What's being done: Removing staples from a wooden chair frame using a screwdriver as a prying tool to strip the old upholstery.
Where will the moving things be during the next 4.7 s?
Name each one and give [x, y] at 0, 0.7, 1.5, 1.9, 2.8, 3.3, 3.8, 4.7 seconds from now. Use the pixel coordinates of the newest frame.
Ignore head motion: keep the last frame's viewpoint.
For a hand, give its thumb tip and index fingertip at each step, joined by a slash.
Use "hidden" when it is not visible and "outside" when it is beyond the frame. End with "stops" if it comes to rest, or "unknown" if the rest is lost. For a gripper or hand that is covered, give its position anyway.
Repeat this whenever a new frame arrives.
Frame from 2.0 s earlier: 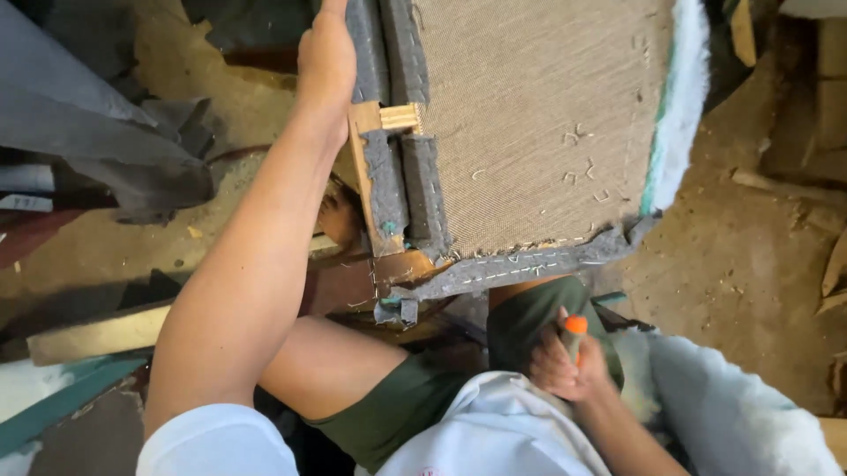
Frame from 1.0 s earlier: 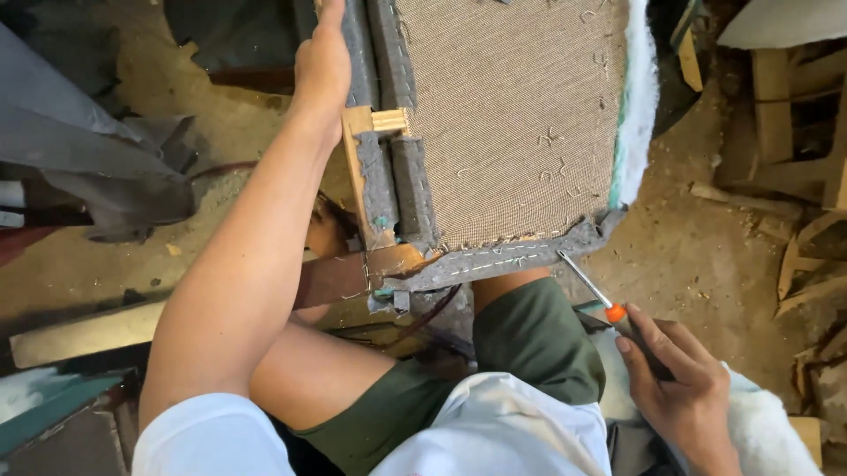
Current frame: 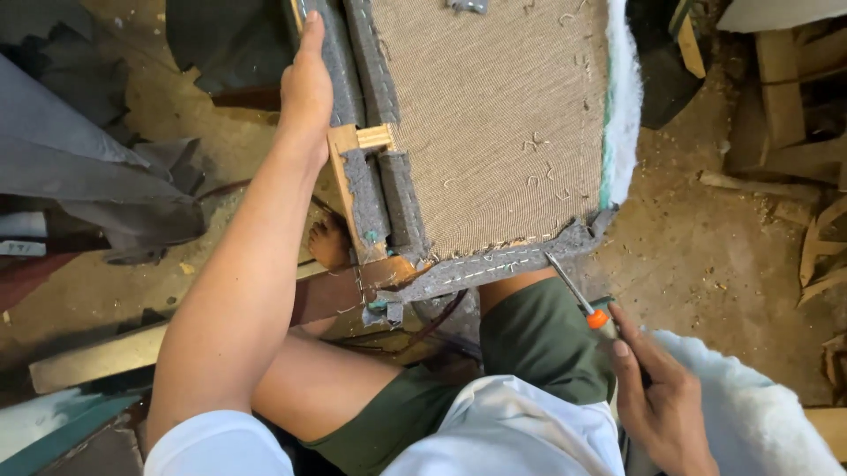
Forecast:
orange and gray screwdriver: [597, 320] [581, 330] [595, 310] [617, 311] [588, 329] [608, 324] [611, 316] [567, 323]
left hand: [311, 21]/[305, 41] [312, 15]/[311, 33] [311, 22]/[311, 51] [311, 22]/[304, 56] [305, 23]/[310, 56] [301, 26]/[304, 61] [302, 26]/[310, 63] [296, 23]/[312, 61]
right hand: [618, 349]/[610, 312] [601, 348]/[572, 358] [611, 327]/[611, 303] [641, 336]/[626, 305] [604, 365]/[602, 316] [631, 355]/[615, 305] [631, 351]/[609, 300] [566, 336]/[573, 312]

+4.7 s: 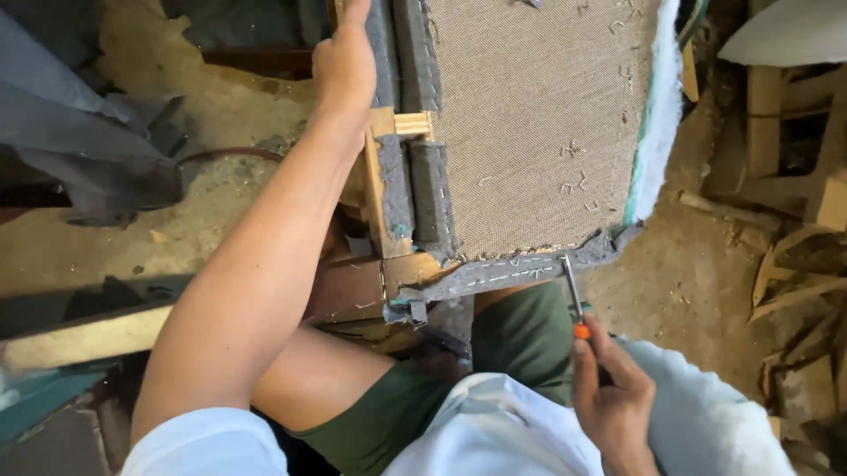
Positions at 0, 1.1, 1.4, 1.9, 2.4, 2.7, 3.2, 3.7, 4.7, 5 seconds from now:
orange and gray screwdriver: [581, 331] [597, 336] [551, 343] [566, 333] [625, 296] [618, 327] [642, 311] [578, 305] [587, 330] [581, 331]
left hand: outside/[352, 30] outside/[358, 55] outside/[353, 22] outside/[347, 12] outside/[360, 11] outside/[348, 13] outside/[349, 31] outside/[365, 28] outside/[367, 38] outside/[351, 28]
right hand: [580, 344]/[586, 320] [599, 357]/[591, 325] [567, 344]/[538, 329] [586, 323]/[547, 351] [644, 317]/[614, 291] [640, 356]/[636, 322] [694, 336]/[643, 310] [587, 321]/[589, 293] [599, 355]/[597, 324] [589, 354]/[587, 328]

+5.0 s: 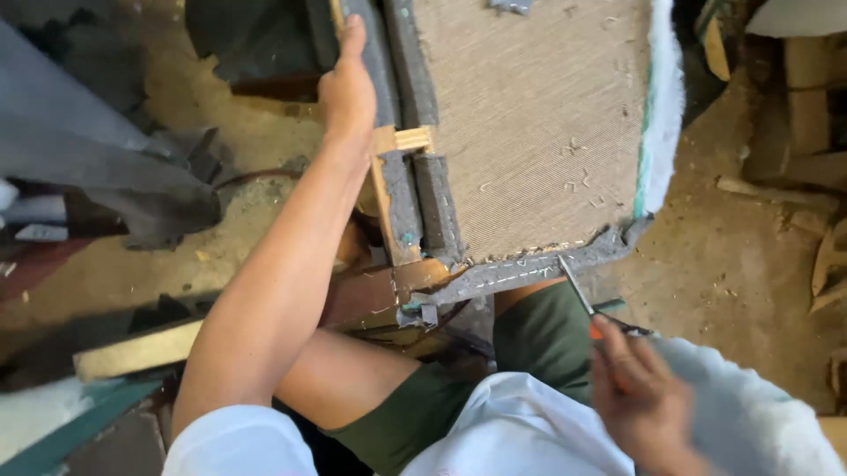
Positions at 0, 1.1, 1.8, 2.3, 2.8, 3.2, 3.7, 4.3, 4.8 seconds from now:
orange and gray screwdriver: [596, 329] [594, 343] [619, 350] [583, 351] [555, 310] [593, 340] [586, 339] [587, 344] [593, 334]
left hand: [353, 29]/[351, 63] [353, 30]/[345, 55] [340, 37]/[342, 95] [348, 39]/[359, 81] [352, 33]/[369, 59] [349, 32]/[370, 63] [351, 29]/[346, 41] [357, 35]/[357, 41] [352, 30]/[371, 67]
right hand: [605, 352]/[601, 325] [614, 369]/[603, 336] [646, 378]/[624, 330] [599, 365]/[592, 338] [572, 306]/[550, 330] [611, 357]/[592, 331] [607, 341]/[567, 359] [604, 353]/[573, 355] [597, 355]/[595, 336]

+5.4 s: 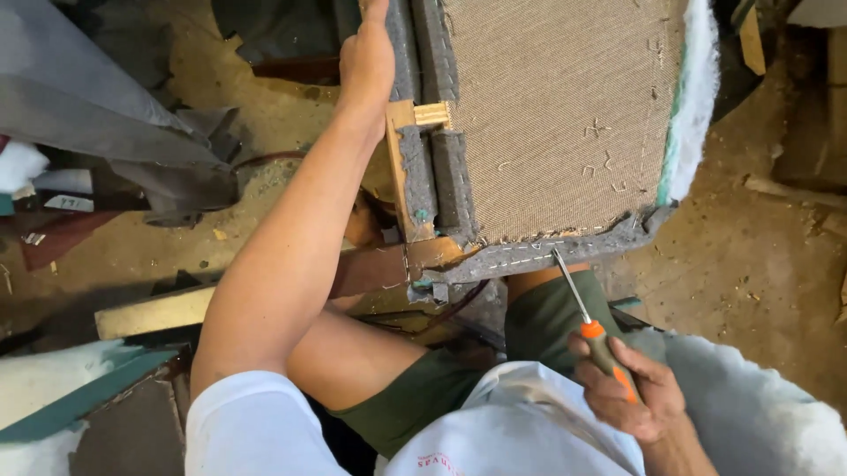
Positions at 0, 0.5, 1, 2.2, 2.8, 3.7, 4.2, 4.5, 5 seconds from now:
orange and gray screwdriver: [592, 331] [601, 323] [632, 331] [602, 338] [596, 339] [611, 327] [583, 323] [581, 325] [579, 313]
left hand: outside/[372, 18] outside/[374, 58] [372, 2]/[372, 58] [369, 5]/[373, 58] outside/[392, 47] [376, 3]/[390, 37] [367, 5]/[368, 19] outside/[375, 8] [377, 1]/[386, 30]
right hand: [612, 344]/[583, 351] [599, 341]/[615, 312] [649, 355]/[650, 338] [624, 355]/[610, 331] [601, 356]/[605, 326] [609, 338]/[630, 312] [597, 325]/[568, 337] [596, 337]/[578, 337] [591, 302]/[578, 344]

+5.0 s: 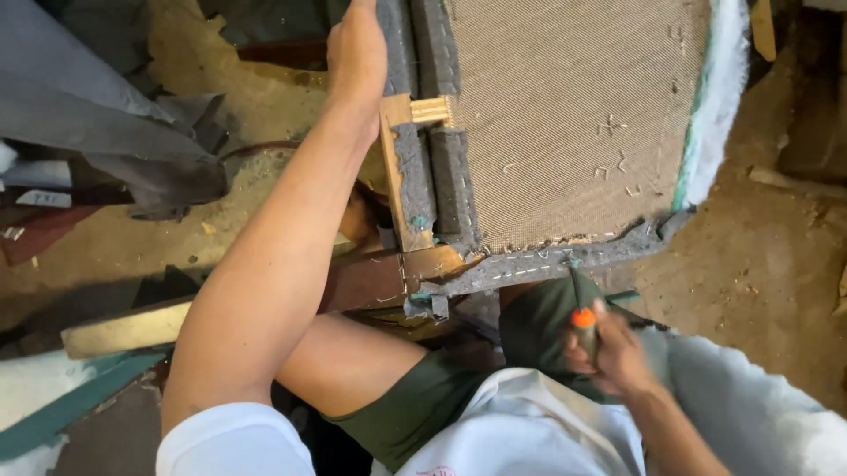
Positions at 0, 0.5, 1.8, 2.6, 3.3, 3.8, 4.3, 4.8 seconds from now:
orange and gray screwdriver: [584, 319] [649, 366] [624, 334] [606, 343] [619, 329] [627, 349] [621, 339] [603, 338]
left hand: outside/[381, 14] outside outside outside outside outside outside/[389, 9] outside/[398, 8]
right hand: [597, 307]/[582, 350] [674, 388]/[673, 357] [630, 366]/[640, 335] [628, 354]/[588, 357] [625, 350]/[637, 333] [634, 375]/[649, 344] [636, 358]/[628, 392] [626, 347]/[587, 356]

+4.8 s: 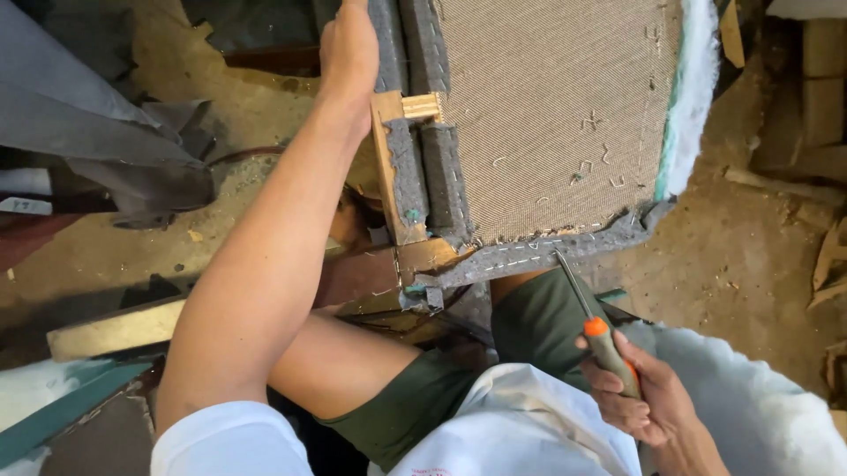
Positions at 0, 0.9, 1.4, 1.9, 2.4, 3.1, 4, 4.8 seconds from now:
orange and gray screwdriver: [596, 328] [592, 339] [587, 318] [607, 324] [636, 316] [654, 295] [646, 306] [594, 329]
left hand: outside/[388, 7] outside/[363, 1] outside outside outside/[399, 11] outside/[389, 6] outside/[392, 3] outside/[388, 11]
right hand: [617, 336]/[580, 346] [620, 360]/[574, 374] [583, 343]/[600, 326] [622, 346]/[619, 347] [653, 335]/[654, 301] [673, 313]/[668, 282] [666, 328]/[651, 293] [593, 346]/[604, 315]

